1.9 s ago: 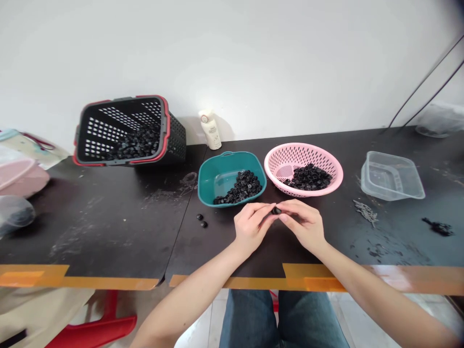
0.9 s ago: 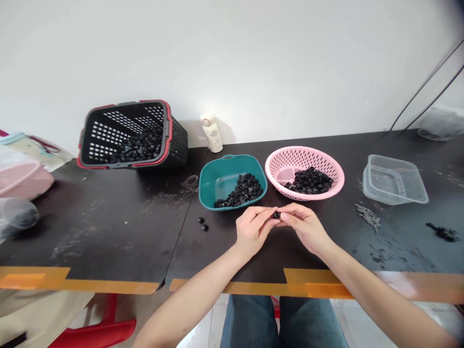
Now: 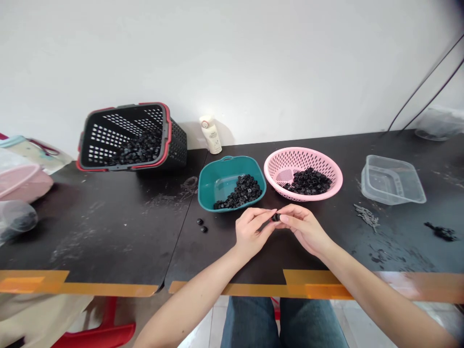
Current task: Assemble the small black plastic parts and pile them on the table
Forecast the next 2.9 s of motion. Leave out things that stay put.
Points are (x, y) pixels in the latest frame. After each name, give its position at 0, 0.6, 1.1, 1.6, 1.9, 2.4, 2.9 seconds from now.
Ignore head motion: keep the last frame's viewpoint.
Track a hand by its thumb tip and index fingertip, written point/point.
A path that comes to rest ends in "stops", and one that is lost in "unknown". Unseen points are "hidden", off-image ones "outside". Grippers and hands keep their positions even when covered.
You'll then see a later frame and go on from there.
left hand: (275, 222)/(276, 211) (276, 224)/(277, 212) (277, 224)/(279, 213) (281, 229)/(280, 212) stops
right hand: (281, 218)/(279, 213) (280, 219)/(281, 216) (284, 221)/(295, 217) (279, 226)/(295, 222) (278, 225)/(294, 224) (279, 220)/(282, 217) (275, 223)/(286, 219)

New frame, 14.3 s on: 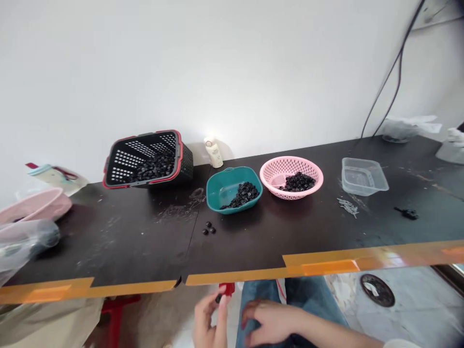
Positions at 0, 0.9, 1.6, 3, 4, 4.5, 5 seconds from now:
small black plastic part: (218, 299) (273, 210) (266, 205) (277, 208) stops
thin metal pin: hidden hidden hidden (322, 193) (276, 206) stops
left hand: (225, 299)/(219, 293) (276, 212)/(276, 209) (269, 208)/(269, 204) (278, 211)/(278, 206) (275, 212)/(273, 208) stops
right hand: outside/(249, 343) (286, 184)/(285, 185) (283, 214)/(283, 213) (322, 193)/(321, 194) (280, 207)/(289, 208) (281, 209)/(290, 210) (280, 208)/(278, 203)

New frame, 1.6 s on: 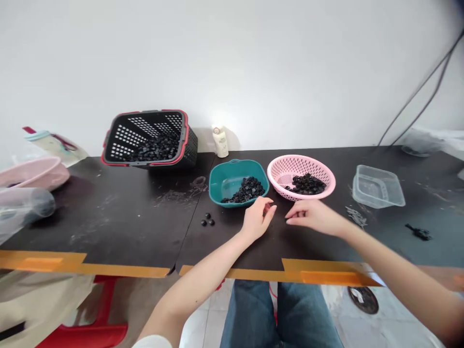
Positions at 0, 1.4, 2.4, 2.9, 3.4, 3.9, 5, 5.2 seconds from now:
small black plastic part: (271, 205) (282, 209) (278, 211) stops
round black plastic cap: hidden (284, 224) (284, 224) (284, 224) (284, 224) (284, 224) (284, 207) (284, 208)
thin metal pin: hidden (334, 201) (282, 208) (282, 209) (284, 208) (281, 209) stops
left hand: (274, 208)/(274, 205) (282, 213)/(283, 208) (279, 214)/(278, 209) (280, 215)/(279, 210) (281, 213)/(279, 210) (281, 211)/(280, 212) (277, 213)/(277, 207) (279, 215)/(278, 208)
right hand: (288, 217)/(288, 215) (334, 200)/(331, 202) (287, 210)/(297, 212) (287, 211)/(298, 214) (286, 211)/(284, 206) (285, 211)/(284, 212) (288, 209)/(283, 202) (287, 207)/(283, 204)

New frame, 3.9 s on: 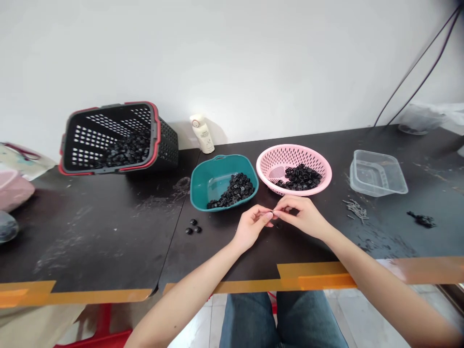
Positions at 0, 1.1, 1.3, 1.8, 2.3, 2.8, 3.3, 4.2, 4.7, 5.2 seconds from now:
round black plastic cap: (278, 225) (276, 209) (277, 209) (275, 209) (273, 211) (273, 211) (272, 210) (270, 218) stops
left hand: (273, 215)/(272, 214) (268, 218)/(268, 211) (270, 220)/(269, 212) (272, 220)/(270, 213) (271, 220)/(268, 212) (271, 219)/(268, 213) (271, 219)/(268, 212) (278, 225)/(268, 215) (275, 223)/(274, 212) (272, 222)/(269, 216)
right hand: (277, 214)/(276, 215) (280, 213)/(274, 203) (279, 210)/(275, 206) (277, 209)/(276, 207) (276, 211)/(272, 204) (276, 210)/(273, 204) (276, 211)/(273, 204) (273, 217)/(268, 216) (276, 216)/(276, 215) (275, 223)/(275, 218)

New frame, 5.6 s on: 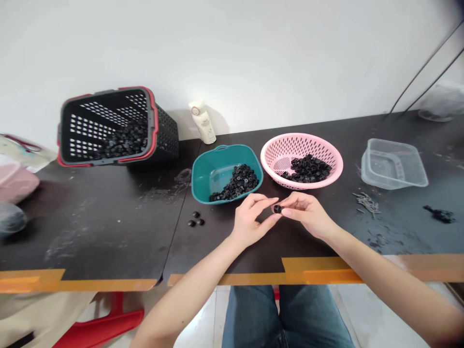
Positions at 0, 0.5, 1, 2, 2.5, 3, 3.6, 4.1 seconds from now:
left hand: (280, 216)/(278, 201) (278, 216)/(279, 205) (277, 214)/(277, 204) (277, 214)/(278, 203) (282, 220)/(283, 209) (280, 217)/(283, 206) (211, 235)/(212, 230) (208, 185)/(208, 179)
right hand: (283, 213)/(284, 208) (283, 213)/(283, 209) (282, 212)/(281, 207) (282, 211)/(283, 207) (285, 217)/(293, 208) (282, 213)/(290, 206) (274, 218)/(274, 217) (271, 222)/(271, 221)

